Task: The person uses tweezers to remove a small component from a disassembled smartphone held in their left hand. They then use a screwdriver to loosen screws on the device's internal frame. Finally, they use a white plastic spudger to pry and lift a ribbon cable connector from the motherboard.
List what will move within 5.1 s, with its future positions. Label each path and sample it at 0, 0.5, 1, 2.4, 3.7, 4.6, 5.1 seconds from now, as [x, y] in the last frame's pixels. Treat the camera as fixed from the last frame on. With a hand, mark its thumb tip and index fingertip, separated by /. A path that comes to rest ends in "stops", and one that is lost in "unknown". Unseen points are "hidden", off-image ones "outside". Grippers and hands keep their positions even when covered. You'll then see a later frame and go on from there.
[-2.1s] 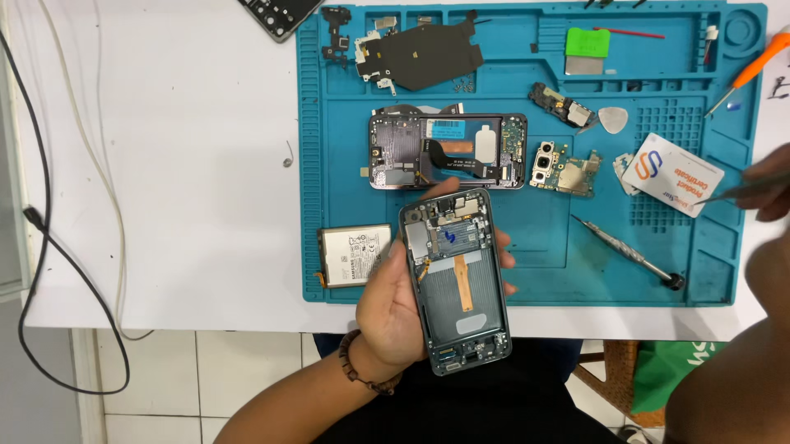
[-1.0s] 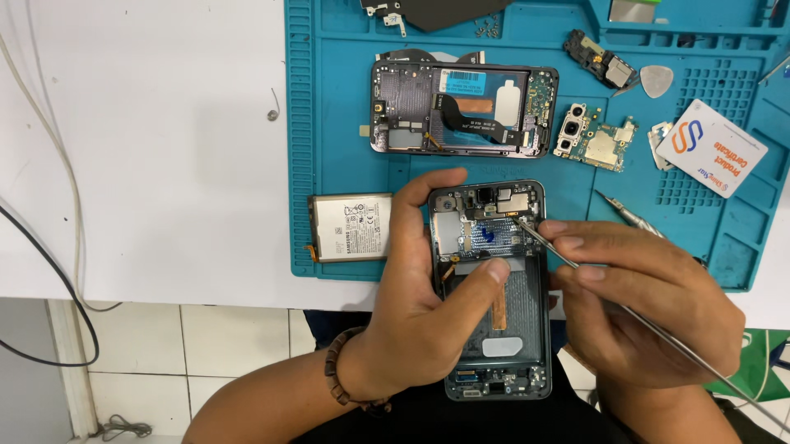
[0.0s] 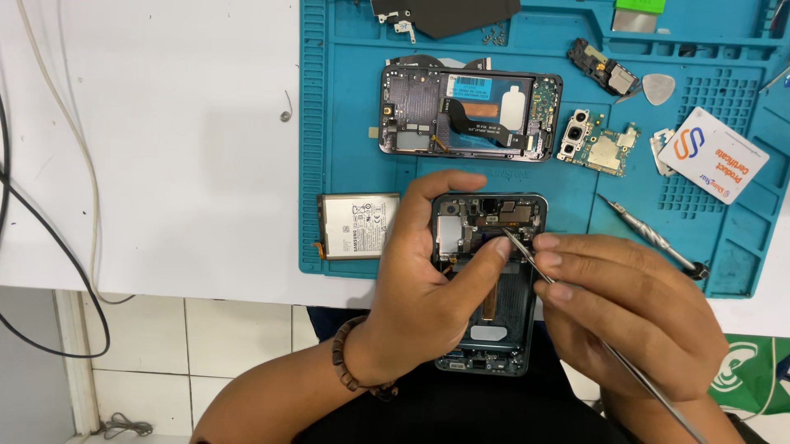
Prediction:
metal tweezers: [605, 343] [596, 342] [595, 349] [631, 350] [579, 353] [592, 349] [582, 351]
left hand: [501, 239]/[481, 185] [497, 239]/[480, 189] [502, 245]/[479, 192] [505, 256]/[481, 206] [497, 246]/[477, 198] stops
right hand: [535, 289]/[550, 288] [532, 307]/[542, 289] [534, 308]/[553, 299] [572, 307]/[574, 302] [534, 315]/[535, 304] [542, 310]/[536, 293] [535, 316]/[534, 297]

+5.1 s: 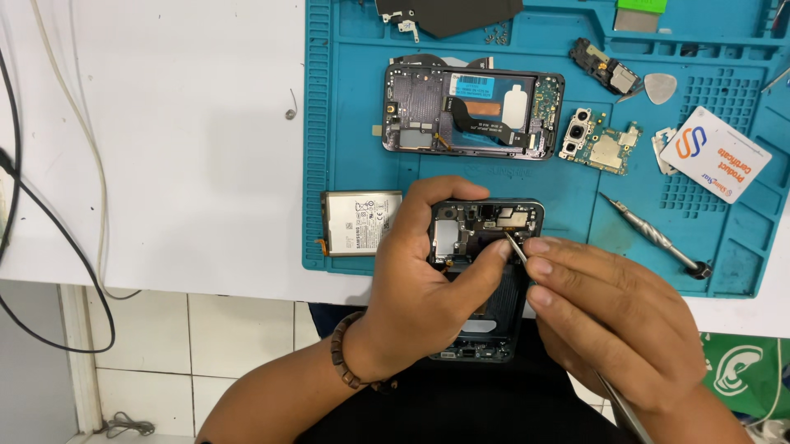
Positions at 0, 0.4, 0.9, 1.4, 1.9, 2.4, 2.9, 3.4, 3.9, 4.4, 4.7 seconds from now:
metal tweezers: [581, 343] [589, 344] [592, 342] [614, 344] [599, 339] [569, 338] [549, 327] [582, 337] [553, 330] [544, 325] [538, 321]
left hand: [497, 242]/[479, 193] [500, 242]/[478, 193] [500, 239]/[477, 190] [488, 246]/[474, 185] [484, 247]/[476, 194] [477, 241]/[476, 191] [475, 236]/[475, 188] [476, 240]/[475, 189] [474, 235]/[475, 190] stops
right hand: [535, 308]/[534, 289] [533, 303]/[543, 287] [533, 291]/[543, 283] [545, 292]/[556, 284] [526, 288]/[532, 283] [513, 298]/[514, 286] [514, 293]/[504, 280] [513, 283]/[514, 277] [521, 301]/[505, 279] [518, 296]/[496, 279] [512, 295]/[493, 278]

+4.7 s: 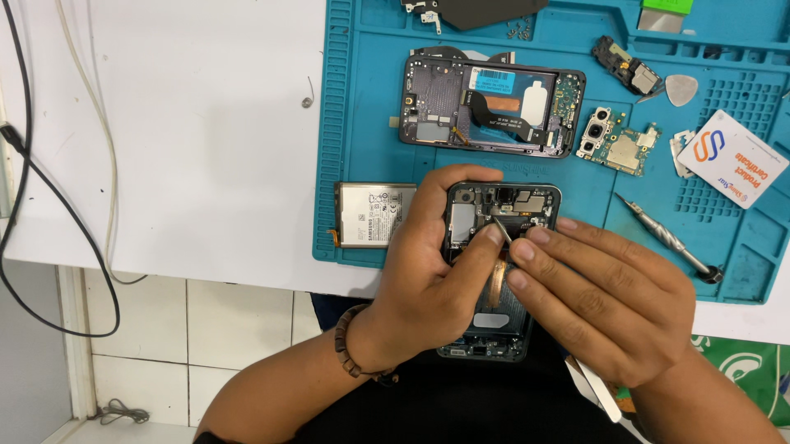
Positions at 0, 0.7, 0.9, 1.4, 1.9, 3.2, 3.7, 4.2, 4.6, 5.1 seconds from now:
dark green phone frame: [495, 271] [501, 274] [503, 274] [497, 274] [492, 272] [492, 271] [490, 272] [499, 278] [499, 281] [505, 285]
metal tweezers: [557, 318] [614, 333] [612, 336] [563, 325] [552, 321] [548, 312] [685, 283] [694, 291] [685, 300] [652, 334]
left hand: [492, 228]/[496, 180] [501, 235]/[501, 186] [499, 235]/[501, 184] [496, 231]/[499, 185] [490, 230]/[495, 182] [489, 223]/[490, 180] [489, 232]/[489, 178] [501, 247]/[503, 196] [511, 254]/[502, 194] [520, 244]/[500, 196]
right hand: [530, 292]/[512, 275] [544, 279]/[545, 275] [541, 284]/[540, 273] [544, 298]/[518, 278] [535, 304]/[508, 275] [521, 294]/[503, 269] [640, 269]/[633, 247] [647, 268]/[630, 258] [634, 273]/[622, 264] [587, 299]/[580, 284]

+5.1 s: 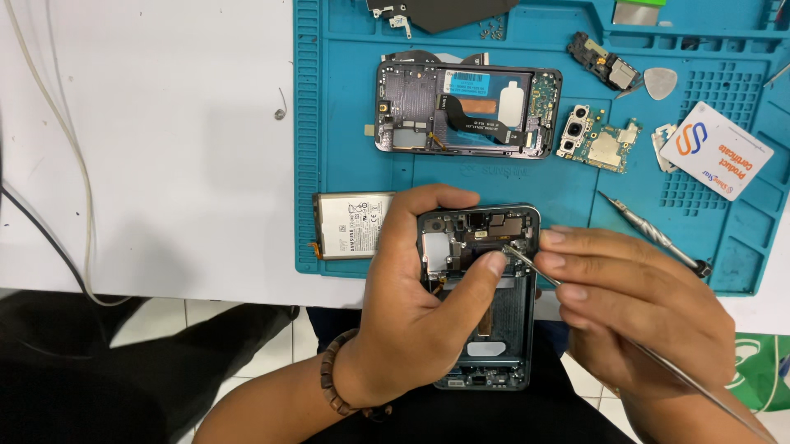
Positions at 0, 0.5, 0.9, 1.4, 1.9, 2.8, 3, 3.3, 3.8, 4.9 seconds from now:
dark green phone frame: [480, 298] [479, 298] [474, 295] [468, 282] [466, 280] [479, 282] [485, 290] [480, 281] [477, 273] [482, 271]
metal tweezers: [632, 343] [609, 349] [582, 351] [562, 343] [596, 336] [532, 251] [551, 236] [595, 228] [683, 217] [609, 297]
left hand: [494, 256]/[473, 205] [492, 254]/[471, 203] [485, 249]/[469, 199] [480, 236]/[463, 192] [477, 235]/[460, 184] [456, 246]/[472, 189] [420, 229]/[476, 177] [419, 221]/[484, 176] [428, 216]/[498, 182] [437, 224]/[496, 180]
right hand: [567, 307]/[559, 291] [541, 312]/[538, 292] [530, 320]/[523, 292] [518, 300]/[506, 279] [529, 293]/[527, 272] [517, 224]/[534, 180] [524, 220]/[535, 175] [552, 217]/[552, 183] [680, 216]/[628, 191] [512, 257]/[527, 231]

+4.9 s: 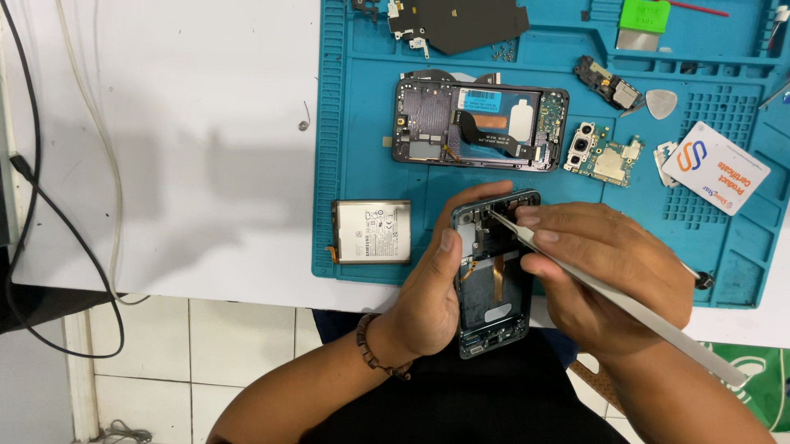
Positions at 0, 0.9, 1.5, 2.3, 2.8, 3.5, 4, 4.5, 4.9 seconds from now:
metal tweezers: [616, 297] [589, 313] [550, 329] [542, 328] [541, 327] [616, 303] [593, 316] [556, 330] [554, 333]
left hand: [453, 228]/[508, 189] [458, 234]/[506, 186] [464, 240]/[507, 186] stops
right hand: [524, 260]/[538, 236] [514, 269]/[522, 249] [502, 277]/[503, 259] [502, 273]/[503, 256] [499, 270]/[505, 255] [537, 256]/[537, 238] [520, 260]/[525, 246] [507, 267]/[508, 247] [505, 267]/[508, 248]

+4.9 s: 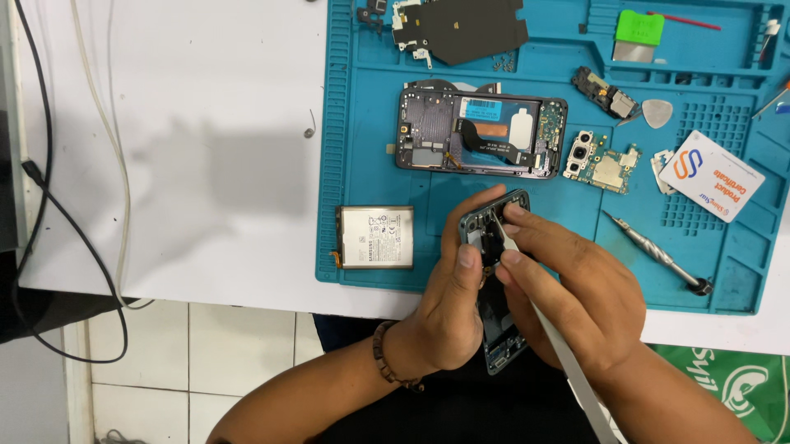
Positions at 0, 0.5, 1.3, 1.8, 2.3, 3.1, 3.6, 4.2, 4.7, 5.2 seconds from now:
metal tweezers: [554, 335] [547, 329] [675, 265] [664, 286] [649, 302] [663, 290] [623, 304] [634, 296] [601, 304] [598, 301]
left hand: [466, 246]/[500, 193] [468, 245]/[503, 193] [459, 234]/[514, 199] [459, 236]/[515, 200] [461, 236]/[514, 199] [463, 238]/[516, 200] [459, 231]/[511, 197] [458, 229]/[513, 196] [456, 226]/[509, 197] [452, 222]/[507, 195]
right hand: [506, 271]/[509, 252] [503, 272]/[510, 251] [581, 238]/[576, 227] [565, 251]/[561, 238] [553, 254]/[552, 239] [550, 238]/[547, 235] [538, 260]/[538, 243] [548, 251]/[538, 232] [528, 263]/[528, 246] [524, 265]/[526, 247]

